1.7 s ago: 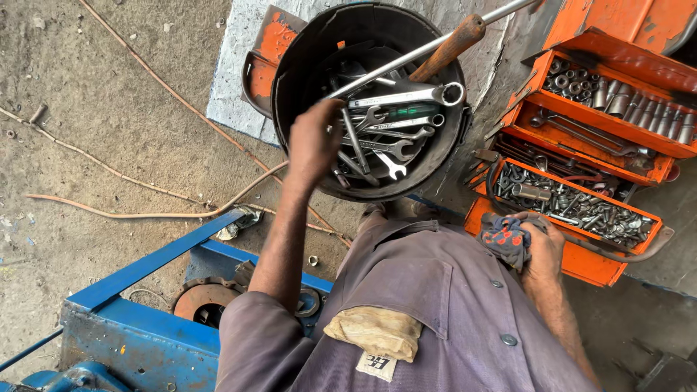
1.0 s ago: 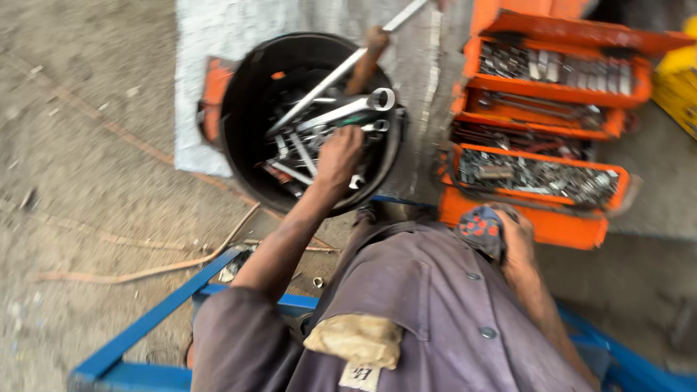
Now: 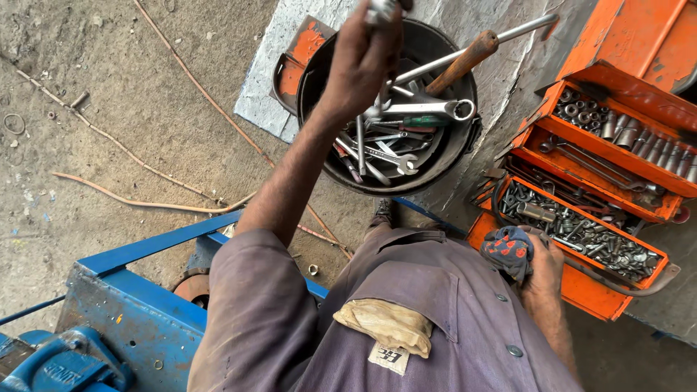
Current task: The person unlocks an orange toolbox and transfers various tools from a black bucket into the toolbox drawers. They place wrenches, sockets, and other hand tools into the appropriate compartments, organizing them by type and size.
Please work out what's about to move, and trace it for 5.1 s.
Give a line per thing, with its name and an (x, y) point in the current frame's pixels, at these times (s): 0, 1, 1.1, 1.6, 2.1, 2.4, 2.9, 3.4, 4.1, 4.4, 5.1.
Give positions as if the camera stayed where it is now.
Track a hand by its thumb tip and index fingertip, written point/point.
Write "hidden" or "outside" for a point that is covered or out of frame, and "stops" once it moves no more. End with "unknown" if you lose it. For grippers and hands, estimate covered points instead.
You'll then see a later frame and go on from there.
grey and orange patterned rag: (507, 252) (506, 258) (508, 258) (501, 257) (508, 273) (515, 285) (528, 285) stops
bunch of large ring spanners: (381, 65) (398, 85) (405, 53) (431, 72) (530, 210) (554, 195) (547, 185) (560, 187) (519, 184) (514, 173) (543, 187)
left hand: (398, 32)/(409, 21) (394, 94)/(412, 83) (400, 71)/(412, 63) (418, 89)/(441, 58) (560, 225)/(588, 214) (581, 213)/(600, 210) (573, 199)/(583, 190) (582, 202)/(588, 192) (526, 186)/(537, 177) (525, 174)/(523, 175) (560, 198)/(562, 191)
right hand: (527, 235)/(520, 230) (525, 242)/(522, 237) (524, 240)/(520, 234) (521, 236)/(514, 234) (527, 258)/(522, 257) (532, 266)/(525, 278) (544, 268)/(534, 278) (543, 270)/(534, 286) (537, 273)/(530, 286) (543, 270)/(533, 279) (541, 271)/(534, 287)

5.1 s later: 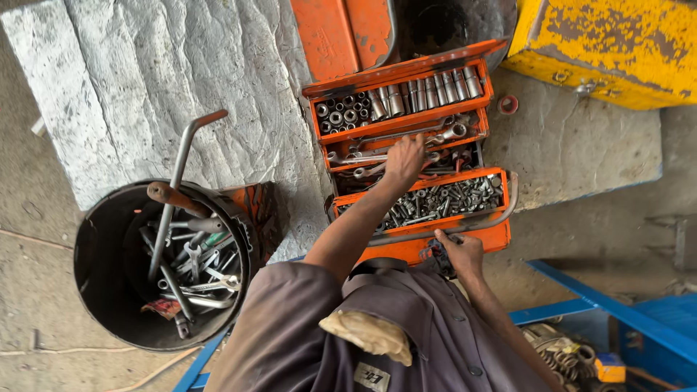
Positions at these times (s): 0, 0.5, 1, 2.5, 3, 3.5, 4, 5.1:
grey and orange patterned rag: (438, 257) (438, 259) (436, 255) (403, 243) (403, 244) (407, 249) stops
bunch of large ring spanners: (394, 154) (400, 144) (399, 141) (412, 121) stops
bunch of slim combination spanners: hidden hidden hidden (204, 237) (207, 227) (177, 254) (212, 237) (216, 220)
left hand: (413, 152)/(412, 144) (434, 141)/(428, 128) (406, 159)/(394, 139) (213, 257)/(217, 240) (221, 236)/(225, 224) (197, 243)/(195, 233) (228, 236)/(229, 236) (227, 229)/(221, 218)
right hand: (438, 233)/(444, 249) (437, 235)/(441, 246) (435, 232)/(442, 240) (404, 223)/(410, 237) (402, 227)/(409, 233) (406, 228)/(408, 231) (409, 230)/(412, 231) (414, 233)/(418, 233)

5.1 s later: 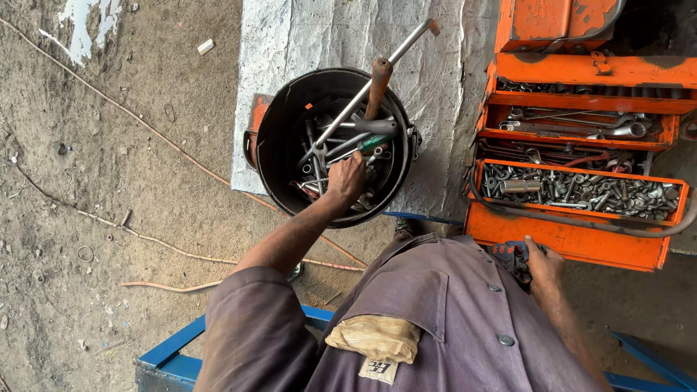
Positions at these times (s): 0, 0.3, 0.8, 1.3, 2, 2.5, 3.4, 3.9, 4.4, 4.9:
grey and orange patterned rag: (512, 259) (510, 260) (504, 271) (503, 263) (492, 255) (499, 255) (554, 231) (563, 217) (577, 212) (571, 215)
bunch of slim combination spanners: (346, 158) (352, 159) (354, 163) (358, 147) (353, 156) (327, 122) (519, 213) (596, 144) (576, 139) (572, 138)
left hand: (352, 169)/(350, 159) (355, 169)/(353, 170) (348, 174)/(353, 157) (348, 165)/(347, 154) (342, 166)/(342, 145) (340, 127)/(349, 140) (509, 187)/(503, 206) (553, 160)/(549, 155) (551, 161)/(549, 140) (554, 165)/(536, 149)
right hand: (528, 239)/(529, 242) (528, 239)/(528, 244) (521, 252)/(517, 258) (520, 243)/(515, 254) (508, 234)/(501, 243) (513, 232)/(512, 249) (577, 213)/(577, 224) (576, 200)/(581, 207) (588, 197)/(590, 203) (587, 200)/(590, 205)

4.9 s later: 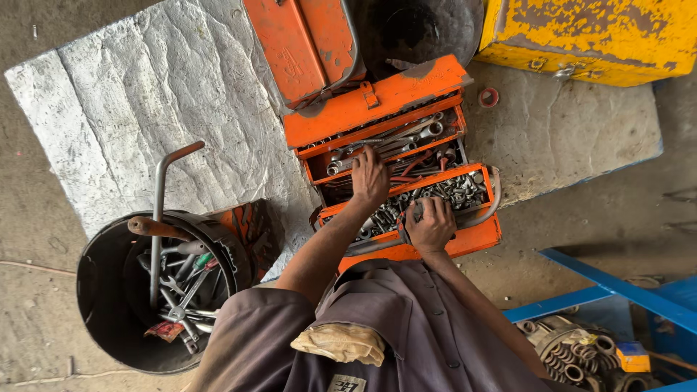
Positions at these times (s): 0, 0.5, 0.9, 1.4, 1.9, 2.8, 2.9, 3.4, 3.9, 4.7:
grey and orange patterned rag: (408, 221) (407, 226) (422, 216) (275, 266) (320, 273) (338, 277) (333, 276) (359, 270) (409, 298) (425, 239)
bunch of slim combination spanners: (381, 146) (369, 157) (351, 167) stops
bunch of open-end wrenches: (191, 305) (191, 305) (191, 305) (191, 305) (191, 305) (213, 290) (214, 286) (176, 307) (203, 313) (117, 352)
left hand: (391, 166)/(372, 155) (367, 180)/(351, 167) (357, 220)/(350, 205) (300, 299)/(290, 273) (195, 297)/(192, 295) (192, 276)/(188, 277) (192, 269)/(189, 269) (184, 289)/(182, 278) (213, 315)/(213, 303) (116, 342)/(124, 322)
right hand: (415, 201)/(421, 203) (416, 204)/(422, 208) (420, 197)/(429, 199) (297, 259)/(276, 246) (326, 264)/(318, 257) (346, 269)/(343, 258) (341, 268)/(339, 255) (366, 262)/(364, 250) (420, 286)/(423, 279) (438, 214)/(433, 215)

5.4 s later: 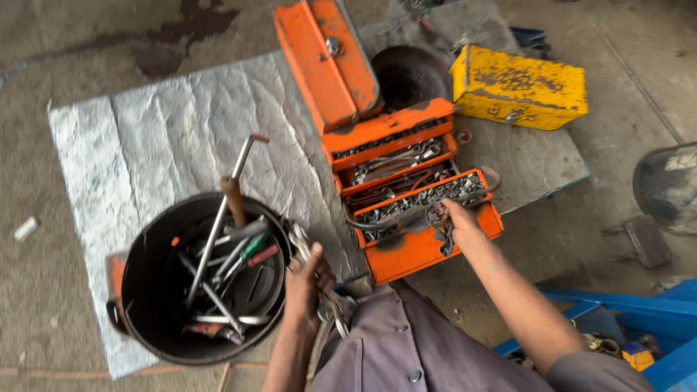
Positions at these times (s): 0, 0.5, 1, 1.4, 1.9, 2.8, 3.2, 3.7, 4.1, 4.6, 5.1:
grey and orange patterned rag: (438, 223) (407, 204) (435, 222) (458, 238) (467, 223) (471, 247) (473, 251) (489, 242) stops
bunch of open-end wrenches: (318, 278) (354, 247) (394, 222) (406, 229) (403, 266) (401, 269) (400, 241) (396, 225) (392, 233) (396, 223) (388, 239)
left hand: (313, 244)/(313, 259) (326, 252)/(329, 259) (377, 254)/(367, 258) (383, 255)/(375, 255) (380, 282)/(379, 282) (392, 301)/(389, 296) (394, 273)/(379, 272) (380, 257)/(379, 253) (375, 257)/(374, 258) (380, 246)/(378, 239) (372, 260)/(372, 262)
right hand: (443, 198)/(439, 203) (420, 184)/(419, 184) (443, 265)/(444, 238) (439, 258)/(420, 248) (439, 255)/(430, 248) (448, 276)/(439, 275) (449, 280)/(441, 277) (451, 274)/(444, 259) (452, 265)/(449, 254) stops

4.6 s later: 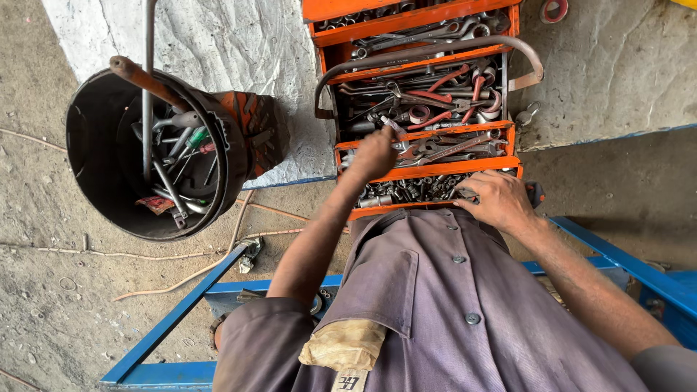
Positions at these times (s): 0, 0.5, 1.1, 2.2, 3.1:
left hand: (388, 147)/(390, 136) (383, 152)/(384, 154) (393, 149)/(391, 147) (383, 163)/(386, 141) (418, 155)/(425, 145)

